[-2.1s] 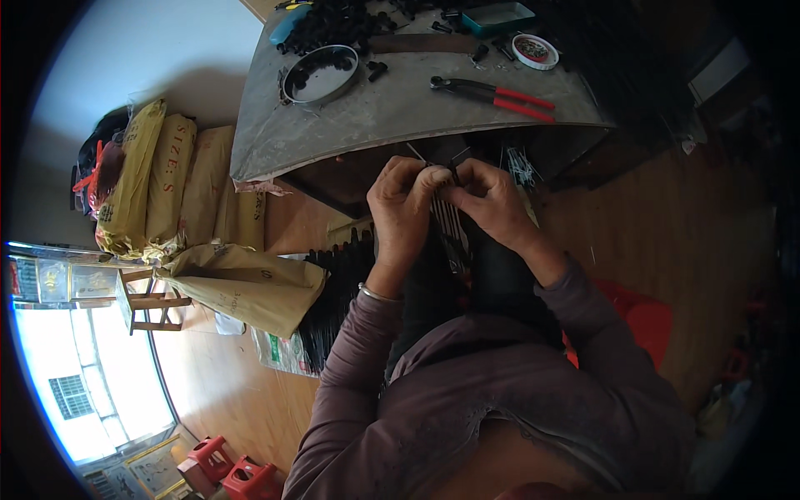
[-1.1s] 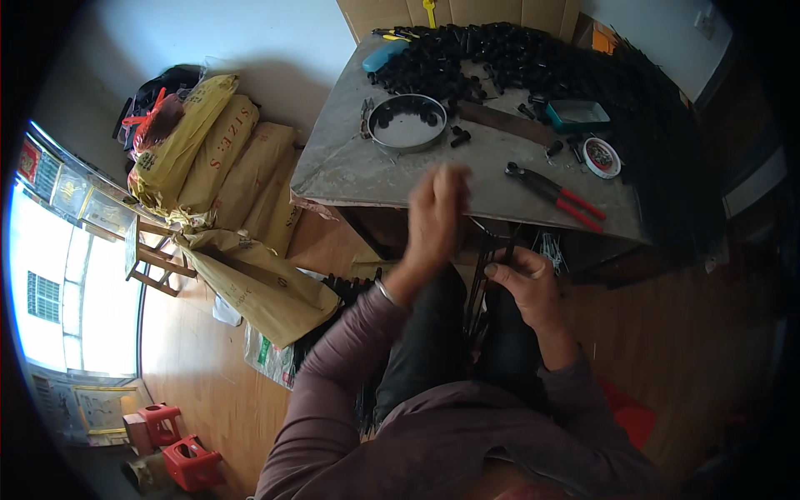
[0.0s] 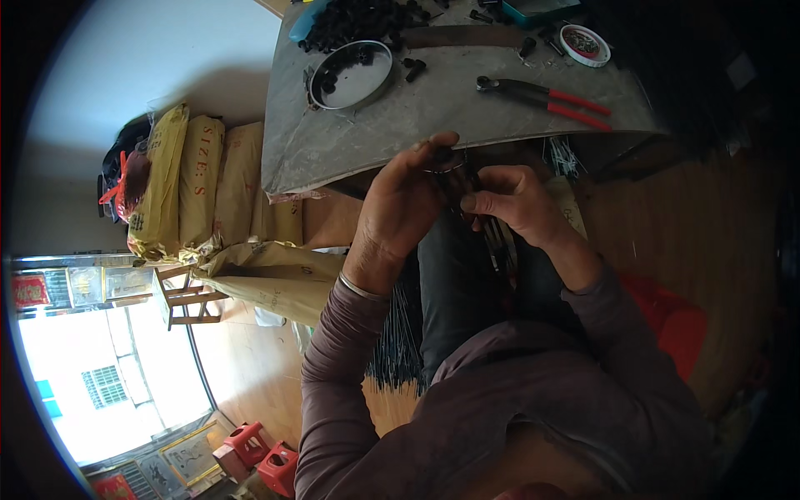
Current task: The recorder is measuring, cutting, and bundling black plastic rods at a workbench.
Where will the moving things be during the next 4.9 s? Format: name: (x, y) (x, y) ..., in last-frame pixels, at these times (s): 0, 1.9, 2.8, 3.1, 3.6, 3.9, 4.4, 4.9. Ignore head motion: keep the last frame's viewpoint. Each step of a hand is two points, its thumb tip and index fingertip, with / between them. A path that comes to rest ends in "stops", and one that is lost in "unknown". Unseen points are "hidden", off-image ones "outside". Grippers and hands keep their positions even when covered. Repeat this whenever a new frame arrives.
black rod bundle with wired hub: (475, 219) (480, 230) (486, 232) (496, 232) (492, 227) (483, 231) (477, 228) (474, 236)
left hand: (415, 149)/(445, 139) (432, 154)/(445, 156) (455, 175)/(452, 151) (465, 185)/(469, 160) (460, 163)/(480, 153) (472, 168)/(457, 150) (462, 196)/(460, 179) (464, 208)/(463, 190)
right hand: (465, 201)/(463, 201) (461, 210)/(465, 214) (474, 195)/(469, 203) (480, 202)/(479, 213) (473, 203)/(476, 212) (467, 200)/(475, 213) (477, 212)/(481, 223) (472, 227)/(477, 235)

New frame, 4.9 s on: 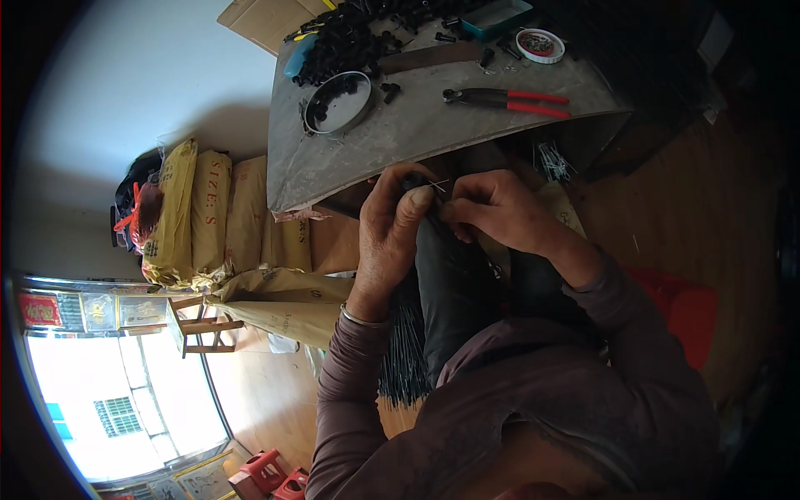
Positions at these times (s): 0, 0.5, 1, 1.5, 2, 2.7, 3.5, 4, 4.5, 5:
red-handled end-cutting pliers: (505, 100) (505, 100) (505, 100) (505, 100) (508, 93) (475, 166) (491, 248) (503, 262) (503, 230) (495, 249)
black rod bundle with wired hub: (445, 217) (427, 219) (396, 220) (405, 224) (396, 220) (407, 216) (411, 216) (411, 241) (413, 231) (420, 237)
left hand: (426, 187)/(430, 177) (405, 188)/(426, 188) (366, 202)/(394, 194) (381, 206)/(400, 200) (349, 204)/(404, 203) (353, 198)/(412, 198) (367, 192)/(417, 197) (360, 223)/(426, 222) (366, 215)/(419, 216) (372, 205)/(429, 217)
right hand: (446, 212)/(452, 220) (431, 214)/(443, 222) (395, 198)/(398, 195) (400, 195)/(405, 208) (512, 101)/(522, 95) (499, 157)/(488, 148) (504, 272)/(495, 261) (523, 302)/(518, 301) (531, 263)/(518, 243) (492, 267)/(491, 273)

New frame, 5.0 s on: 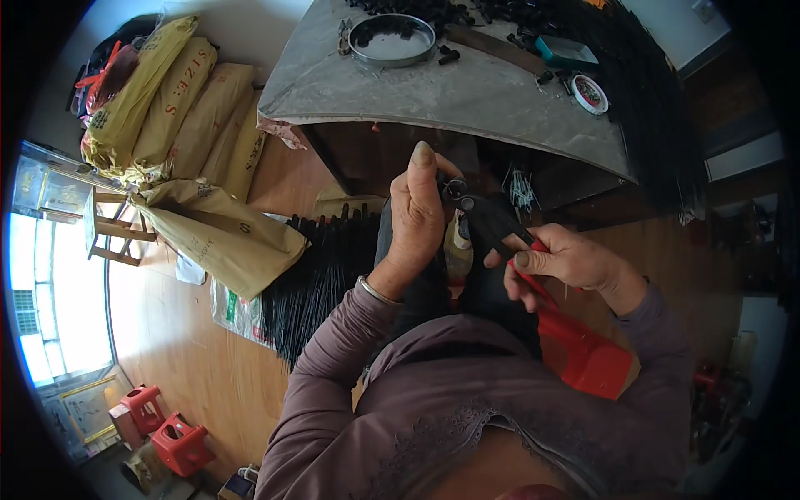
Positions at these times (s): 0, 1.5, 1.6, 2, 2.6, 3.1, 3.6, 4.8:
red-handled end-cutting pliers: (512, 241) (576, 75) (573, 75) (591, 69) (550, 92) (428, 133) (409, 138) (434, 139)
black rod bundle with wired hub: (448, 200) (430, 176) (432, 174) (438, 177) (461, 188) (415, 209) (408, 210) (419, 201)
left hand: (419, 144)/(457, 185) (406, 132)/(442, 172) (409, 130)/(444, 169) (415, 132)/(453, 171) (454, 156)/(468, 137) (381, 167)/(409, 150) (379, 166)/(411, 150) (395, 164)/(426, 148)
right hand: (511, 256)/(495, 263) (578, 89)/(583, 86) (576, 89)/(581, 86) (590, 81)/(595, 80) (524, 105)/(510, 111) (418, 158)/(420, 174) (408, 157)/(419, 177) (426, 159)/(424, 173)

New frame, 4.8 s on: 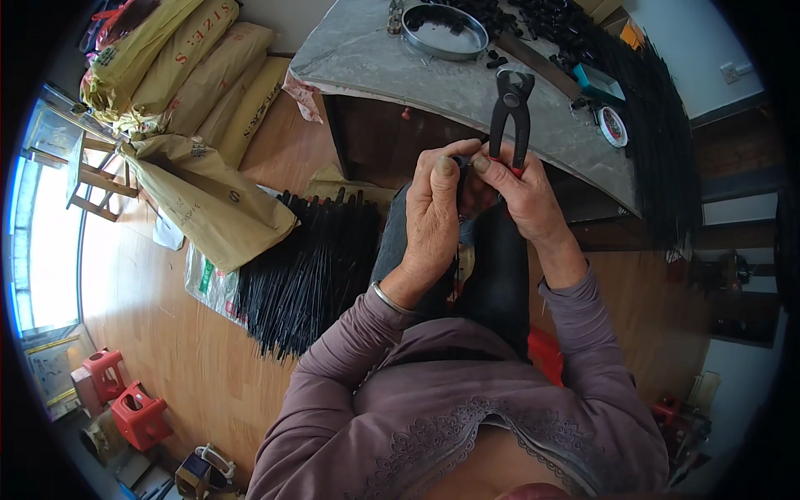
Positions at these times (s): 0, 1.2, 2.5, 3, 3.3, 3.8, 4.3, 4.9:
red-handled end-cutting pliers: (508, 144) (506, 174) (522, 260) (544, 269) (538, 271) (565, 264) (570, 260) (515, 284)
black rod bundle with wired hub: (461, 200) (452, 208) (470, 203) (480, 200) (491, 209) (501, 211) stops
left hand: (448, 157)/(475, 148) (420, 135)/(471, 171) (459, 139)/(496, 192) (463, 139)/(500, 196) (480, 149)/(504, 204) (498, 153)/(517, 210) unknown
right hand: (478, 159)/(469, 173) (498, 204)/(481, 172) (524, 278)/(492, 272) (548, 269)/(516, 258) (542, 273)/(511, 264) (565, 274)/(541, 268) (569, 270)/(547, 259) (507, 276)/(502, 277)

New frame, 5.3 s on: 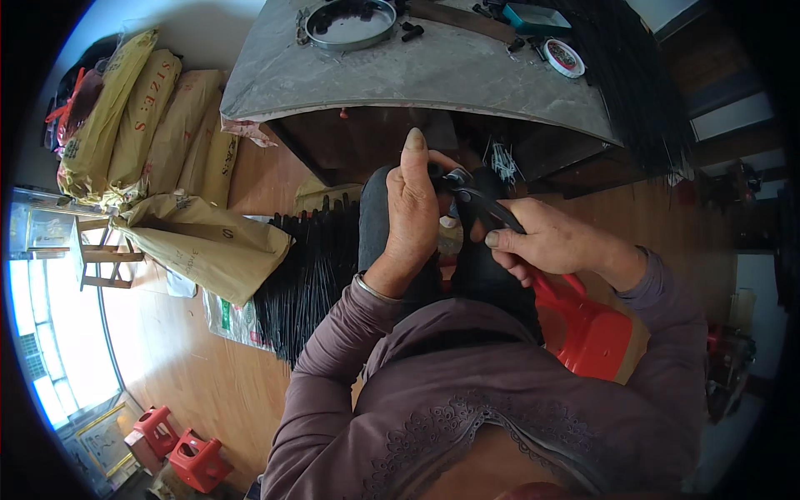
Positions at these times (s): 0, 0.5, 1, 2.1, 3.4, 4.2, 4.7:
red-handled end-cutting pliers: (512, 232) (516, 236) (511, 226) (524, 92) (543, 90) stops
black rod bundle with wired hub: (440, 187) (444, 192) (439, 190) (263, 130) hidden hidden hidden
bunch of loose black rods: hidden hidden hidden hidden (617, 46) outside outside
left hand: (409, 133)/(456, 177) (423, 137)/(463, 186) (414, 133)/(463, 182) (91, 81)/(165, 32) (361, 177)/(362, 177) outside outside
right hand: (490, 239)/(489, 244) (493, 241)/(494, 251) (480, 227)/(487, 235) (499, 105)/(521, 96) (605, 29)/(610, 43) (545, 42)/(540, 45) (470, 59)/(468, 69)

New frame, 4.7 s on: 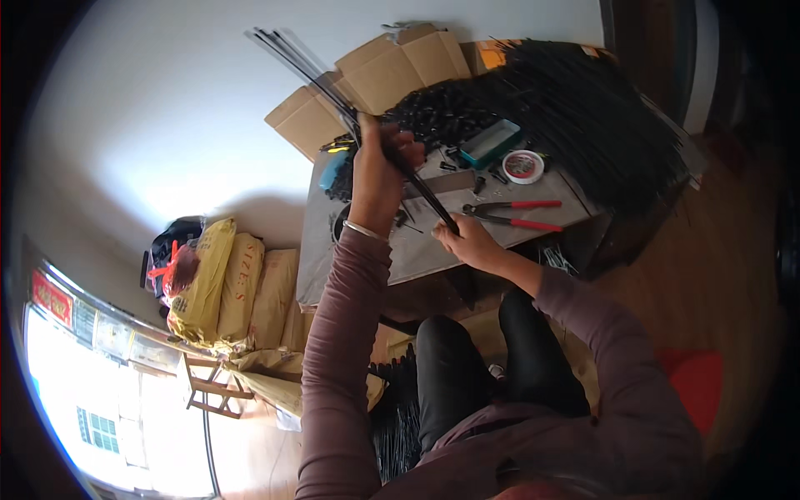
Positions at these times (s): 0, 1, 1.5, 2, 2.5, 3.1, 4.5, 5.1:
bunch of loose black rods: (385, 147) (415, 174) (399, 149) (383, 170) (388, 152) (374, 152) (395, 142) (399, 202)
left hand: (369, 117)/(401, 126) (383, 123)/(401, 126) (387, 115)/(397, 129) (354, 126)/(382, 133) (383, 120)/(399, 120) (371, 123)/(385, 124) (399, 127)/(409, 117) (409, 202)/(432, 190)
right hand: (435, 229)/(440, 234) (456, 222)/(448, 231) (467, 203)/(467, 192) (503, 150)/(498, 159) (488, 145)/(482, 153) (477, 143)/(479, 149) (517, 216)/(516, 204) (462, 208)/(450, 177)

